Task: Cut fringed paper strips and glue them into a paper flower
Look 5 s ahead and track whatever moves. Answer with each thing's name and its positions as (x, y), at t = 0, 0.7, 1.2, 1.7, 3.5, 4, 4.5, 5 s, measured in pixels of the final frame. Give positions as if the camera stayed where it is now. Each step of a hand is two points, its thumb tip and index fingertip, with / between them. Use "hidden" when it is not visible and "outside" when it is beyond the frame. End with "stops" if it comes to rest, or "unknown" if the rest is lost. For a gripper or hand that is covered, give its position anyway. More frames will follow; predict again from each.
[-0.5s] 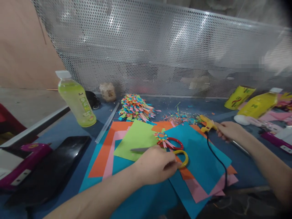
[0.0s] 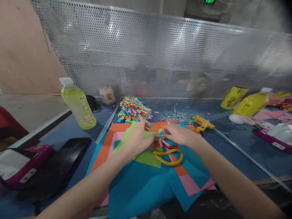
multicolored paper flower: (160, 136) (154, 132) (156, 130) (153, 132) (138, 102) (134, 103) (132, 104) (126, 102)
left hand: (152, 133)/(150, 130) (154, 134)/(150, 127) (154, 135)/(150, 128) (152, 135)/(146, 127) (154, 144)/(153, 144) (155, 146)/(152, 147) stops
right hand: (161, 135)/(161, 132) (157, 129)/(159, 125) (154, 131)/(159, 131) (153, 133)/(154, 132) (141, 98)/(140, 98) (135, 102)/(135, 100) (134, 106)/(134, 103) (127, 104)/(127, 100)

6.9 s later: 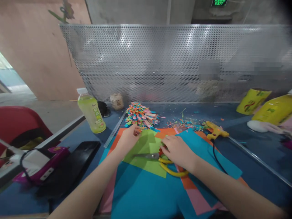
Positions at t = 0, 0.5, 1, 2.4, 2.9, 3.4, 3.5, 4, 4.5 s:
red and yellow scissors: (162, 158) (162, 157) (162, 159) (179, 132) (183, 123) (177, 128) (175, 130) (202, 114) (197, 115)
light green paper sheet: (146, 150) (144, 150) (143, 153) (146, 154) (155, 155) (162, 153) stops
left hand: (139, 134)/(140, 130) (139, 134)/(137, 136) (135, 137)/(132, 141) (139, 137)/(134, 139) (149, 141)/(145, 138) (132, 174)/(133, 160) (132, 173)/(136, 165) (155, 145)/(154, 145) (147, 151)/(142, 137)
right hand: (162, 146)/(162, 147) (172, 152)/(169, 147) (171, 154)/(168, 149) (177, 138)/(175, 130) (175, 122)/(172, 120) unknown

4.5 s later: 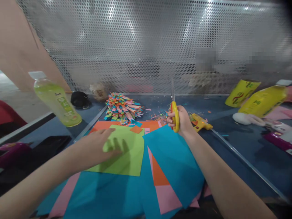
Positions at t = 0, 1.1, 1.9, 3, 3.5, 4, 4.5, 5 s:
red and yellow scissors: (174, 108) (161, 118) (136, 136) (138, 132) (141, 131) (146, 125) (151, 122) (154, 121)
pink paper sheet: (167, 198) (167, 198) (167, 198) (167, 198) (167, 198) (167, 198) (173, 190) (163, 166)
pink paper sheet: (66, 193) (66, 193) (66, 193) (67, 173) (69, 168) (71, 173) stops
right hand: (168, 106)/(167, 106) (156, 118)/(154, 118) (139, 147)/(139, 135) (141, 143)/(141, 133) (142, 139)/(144, 129) (146, 133)/(147, 125) (148, 123)/(148, 122) (153, 123)/(153, 121)

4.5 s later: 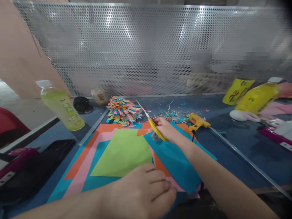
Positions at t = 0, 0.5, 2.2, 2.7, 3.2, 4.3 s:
red and yellow scissors: (151, 122) (154, 122) (154, 117) (166, 110) (154, 129) (149, 136)
pink paper sheet: (174, 184) (164, 161) (112, 149) (111, 118) (86, 108) (103, 110)
left hand: (173, 199)/(177, 194) (145, 162)/(162, 161) (76, 112)/(95, 116) (107, 129)/(106, 124) (90, 123)/(86, 117) (102, 126)/(102, 124)
right hand: (149, 124)/(148, 123) (153, 124)/(153, 122) (146, 127)/(155, 118) (160, 109)/(164, 116) (148, 133)/(154, 134) (144, 141)/(152, 144)

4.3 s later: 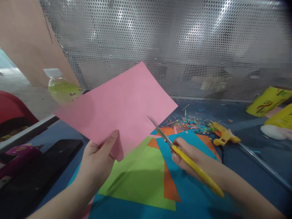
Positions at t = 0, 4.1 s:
pink paper sheet: (120, 109) (136, 132)
left hand: (118, 130)/(117, 126) (136, 146)/(136, 141)

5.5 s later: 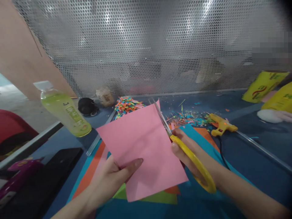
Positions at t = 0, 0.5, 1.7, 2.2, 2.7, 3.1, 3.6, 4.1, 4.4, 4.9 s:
red and yellow scissors: (174, 139) (172, 137) (172, 137) (169, 137) (163, 150) (159, 160) (159, 166) (159, 167) (166, 160) (170, 160)
pink paper sheet: (143, 151) (143, 150) (133, 196) (123, 180) (123, 180) (129, 184) (123, 191) (124, 190) (135, 199) (174, 199)
pink paper strip: hidden (168, 117) (164, 151) stops
left hand: (144, 157)/(142, 152) (140, 155)/(140, 152) (123, 179)/(122, 151) outside/(166, 184) (166, 218)/(172, 179) (146, 207)/(140, 165) (133, 218)/(125, 174) outside/(128, 176) outside/(139, 183) (186, 211)/(165, 170)

